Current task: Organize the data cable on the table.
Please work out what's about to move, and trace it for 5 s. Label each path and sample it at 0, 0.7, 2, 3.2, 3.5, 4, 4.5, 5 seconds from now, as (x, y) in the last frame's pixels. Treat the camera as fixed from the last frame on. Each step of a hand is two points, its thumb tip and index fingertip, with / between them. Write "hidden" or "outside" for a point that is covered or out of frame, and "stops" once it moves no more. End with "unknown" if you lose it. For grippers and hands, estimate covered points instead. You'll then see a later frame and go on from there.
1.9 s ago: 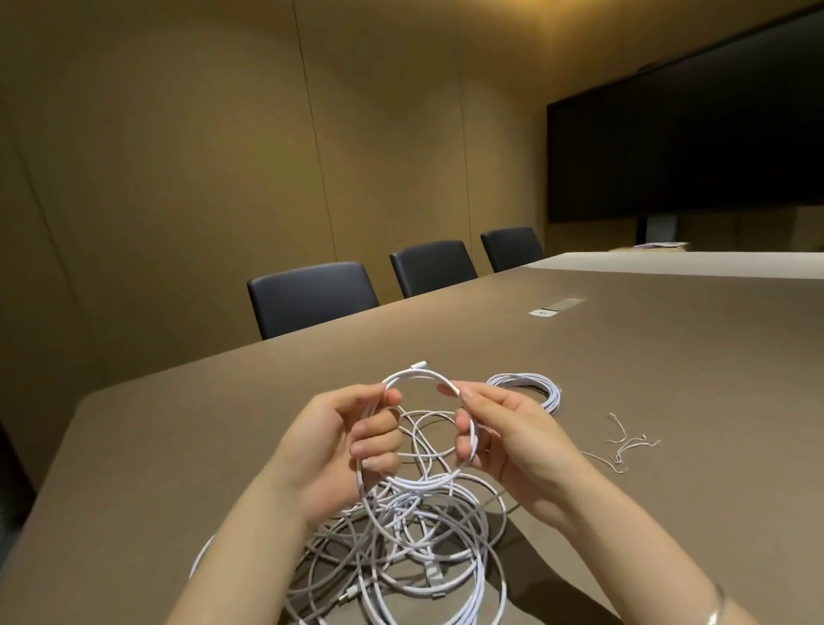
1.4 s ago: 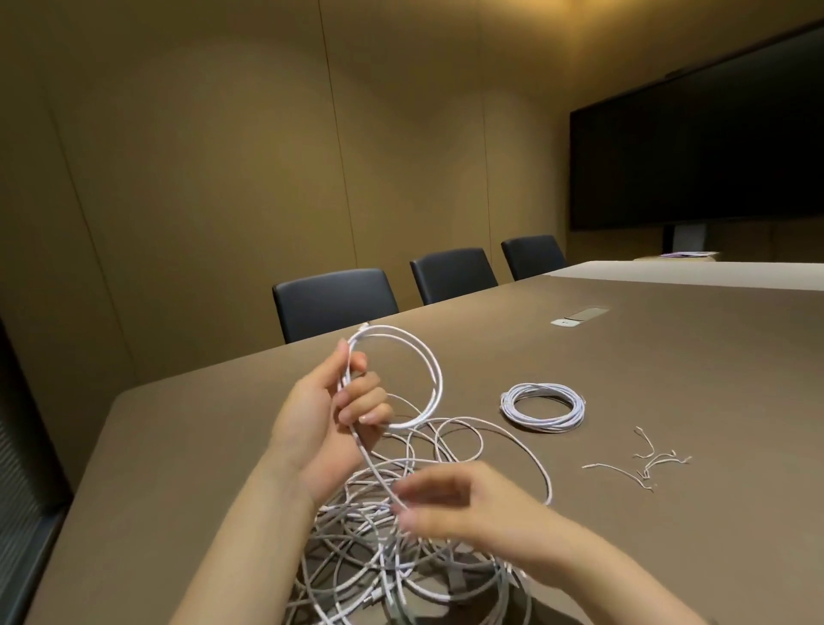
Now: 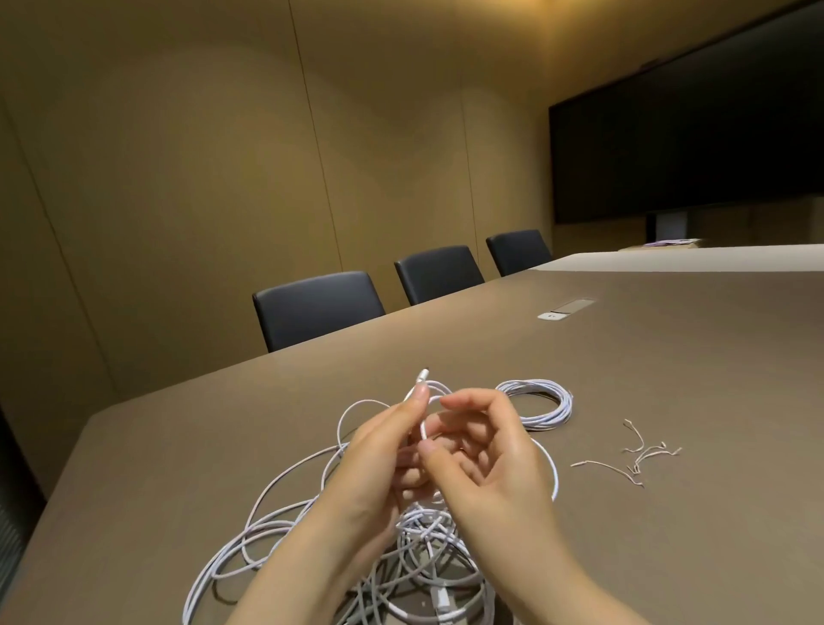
long white data cable: (435, 423) (359, 390) (331, 412) (426, 416) (436, 438) (399, 417) (424, 419) (383, 397)
left hand: (436, 385)/(446, 429) (310, 350)/(300, 398) (294, 346)/(256, 409) (395, 363)/(404, 432) (387, 372)/(382, 440) (323, 353)/(342, 417) (354, 356)/(386, 404) (318, 352)/(335, 389)
right hand: (418, 444)/(438, 416) (403, 471)/(421, 474) (434, 485)/(501, 489) (403, 437)/(425, 466) (389, 460)/(409, 499) (425, 440)/(451, 412) (480, 385)/(441, 399) (402, 466)/(398, 463)

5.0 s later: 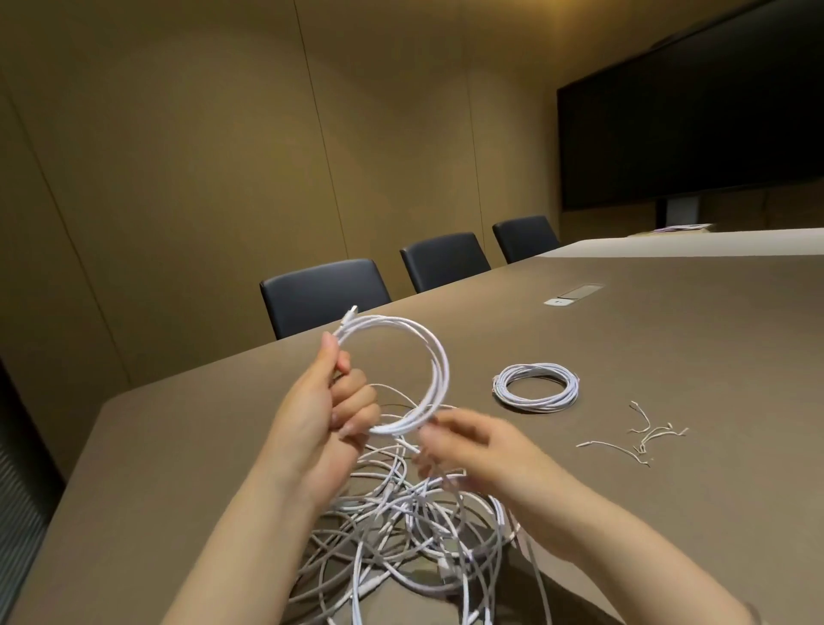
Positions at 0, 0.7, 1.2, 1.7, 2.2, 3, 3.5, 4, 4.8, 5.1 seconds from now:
long white data cable: (391, 375) (207, 349) (274, 376) (324, 356) (326, 366) (281, 349) (282, 369) (330, 355) (364, 368) (313, 349)
left hand: (326, 331)/(343, 367) (135, 328)/(153, 353) (228, 330)/(237, 366) (270, 321)/(276, 362) (271, 328)/(266, 377) (211, 323)/(219, 346) (228, 324)/(239, 354) (302, 309)/(308, 347) (304, 325)/(310, 373) (247, 310)/(244, 361)
right hand: (410, 441)/(406, 439) (505, 401)/(514, 439) (420, 327)/(392, 311) (261, 394)/(249, 373) (374, 317)/(344, 346) (372, 466)/(390, 479) (426, 320)/(420, 347) (279, 368)/(282, 376) (387, 293)/(370, 319) (327, 350)/(329, 354)

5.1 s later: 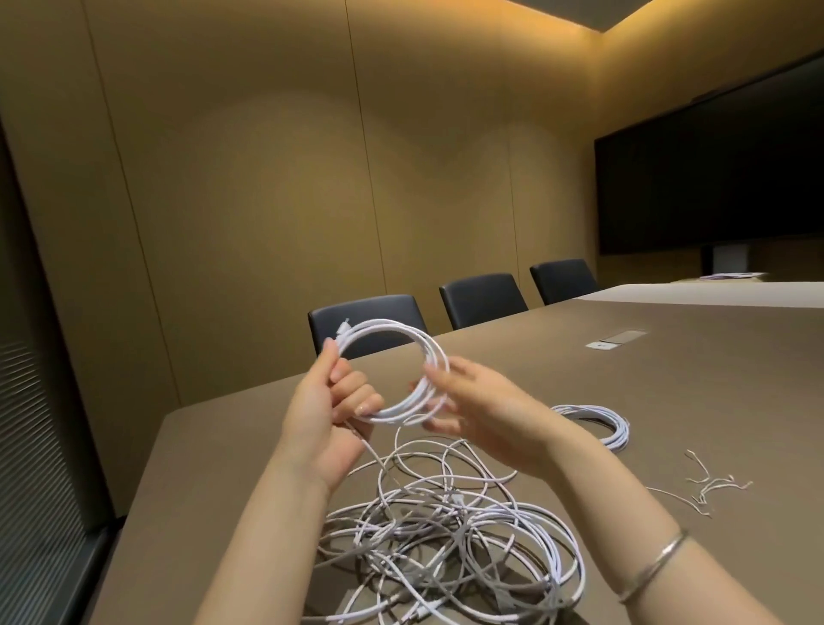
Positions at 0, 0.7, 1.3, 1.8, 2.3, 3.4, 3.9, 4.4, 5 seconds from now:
long white data cable: (391, 372) (333, 370) (424, 386) (400, 381) (367, 350) (347, 382) (373, 363) (335, 366) (406, 370)
left hand: (334, 335)/(333, 379) (279, 326)/(282, 370) (406, 320)/(448, 351) (376, 340)/(367, 376) (302, 321)/(312, 351) (307, 330)/(309, 368) (348, 319)/(379, 353) (294, 329)/(322, 358) (350, 318)/(373, 347)
right hand: (410, 373)/(402, 378) (485, 407)/(497, 415) (402, 355)/(412, 344) (403, 365)/(398, 356) (374, 492)/(377, 511) (499, 333)/(485, 338) (390, 363)/(394, 382) (339, 456)/(331, 406) (431, 389)/(411, 361)

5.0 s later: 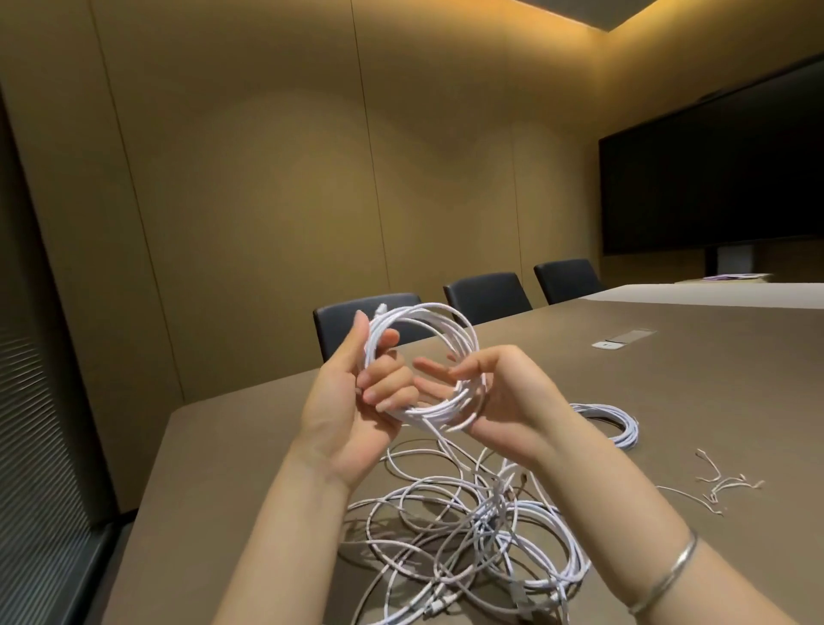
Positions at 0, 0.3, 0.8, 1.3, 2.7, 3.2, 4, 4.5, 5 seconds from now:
long white data cable: (424, 366) (439, 368) (443, 379) (375, 360) (423, 357) (361, 348) (278, 354) (363, 369) (393, 356)
left hand: (368, 314)/(392, 343) (396, 330)/(396, 366) (398, 319)/(414, 369) (312, 316)/(327, 359) (382, 318)/(406, 360) (299, 317)/(317, 355) (213, 334)/(218, 362) (335, 316)/(336, 355) (395, 324)/(375, 357)
right hand: (448, 385)/(427, 358) (474, 299)/(444, 336) (466, 309)/(459, 353) (421, 499)/(420, 494) (386, 379)/(360, 374) (414, 421)/(431, 446) (520, 387)/(544, 406) (464, 328)/(447, 323) (369, 386)/(362, 378)

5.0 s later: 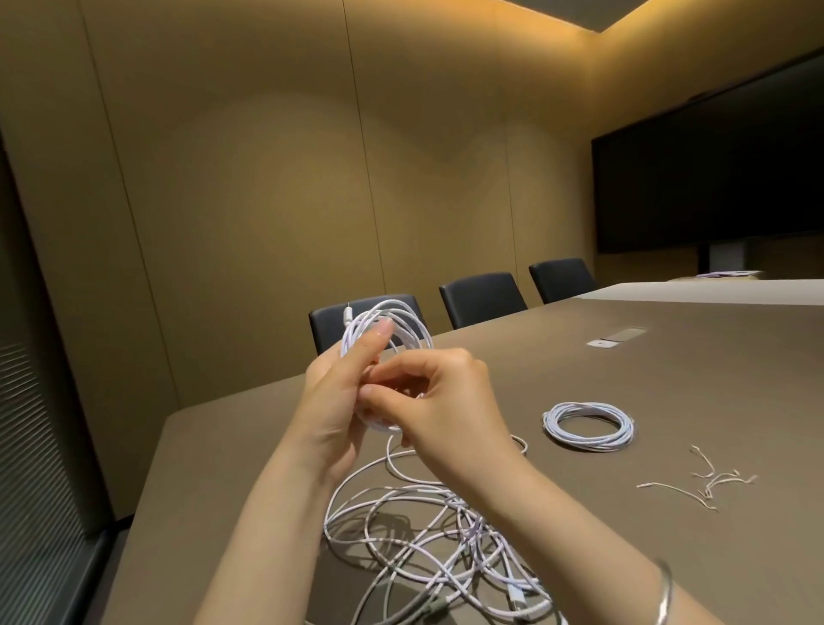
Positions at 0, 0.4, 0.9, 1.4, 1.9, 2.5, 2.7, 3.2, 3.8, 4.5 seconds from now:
long white data cable: (389, 358) (395, 361) (413, 372) (412, 376) (337, 365) (320, 411) (336, 413) (412, 394) (389, 429) (390, 392)
left hand: (390, 326)/(371, 359) (341, 312)/(343, 364) (362, 325)/(375, 367) (368, 330)/(380, 362) (271, 330)/(291, 366) (278, 365)/(285, 400) (303, 361)/(308, 399) (390, 335)/(385, 387) (386, 360)/(364, 403) (378, 358)/(373, 379)
right hand: (365, 388)/(358, 381) (408, 344)/(451, 308) (455, 318)/(421, 348) (451, 327)/(419, 356) (424, 474)/(437, 488) (545, 381)/(545, 390) (521, 362)/(513, 360) (426, 358)/(414, 355) (484, 336)/(478, 323) (398, 399)/(385, 382)

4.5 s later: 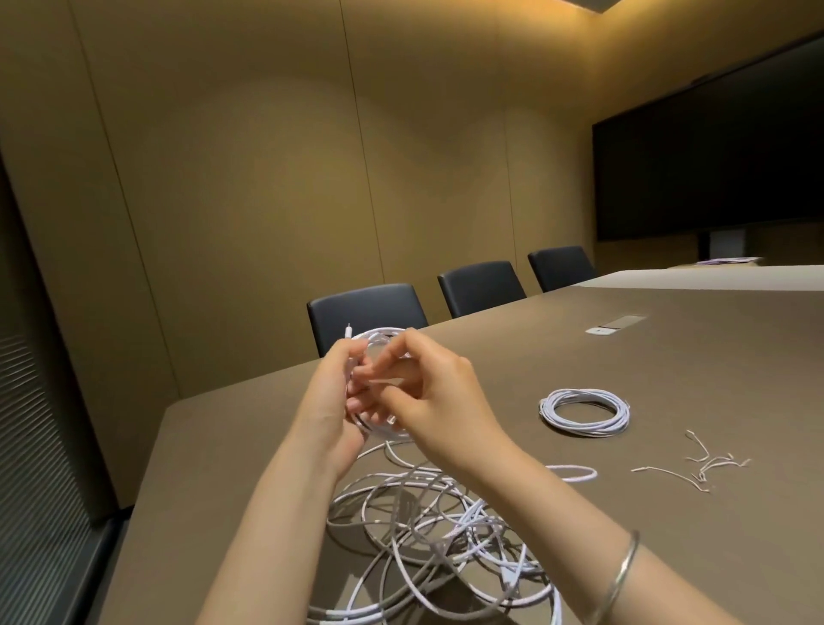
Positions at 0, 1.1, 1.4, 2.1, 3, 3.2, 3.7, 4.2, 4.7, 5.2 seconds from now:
long white data cable: (384, 379) (383, 369) (342, 357) (284, 361) (285, 368) (277, 370) (237, 376) (272, 369) (332, 352) (284, 358)
left hand: (372, 345)/(367, 366) (325, 321)/(333, 361) (276, 320)/(288, 359) (220, 331)/(232, 366) (221, 338)/(238, 370) (212, 340)/(228, 373) (166, 357)/(186, 385) (206, 340)/(223, 372) (265, 320)/(275, 357) (217, 331)/(228, 365)
right hand: (392, 386)/(378, 369) (387, 415)/(385, 410) (423, 488)/(420, 480) (568, 402)/(551, 384) (447, 487)/(446, 479) (453, 457)/(461, 463) (586, 382)/(571, 380) (535, 377)/(517, 351) (428, 439)/(434, 446) (491, 380)/(528, 406)

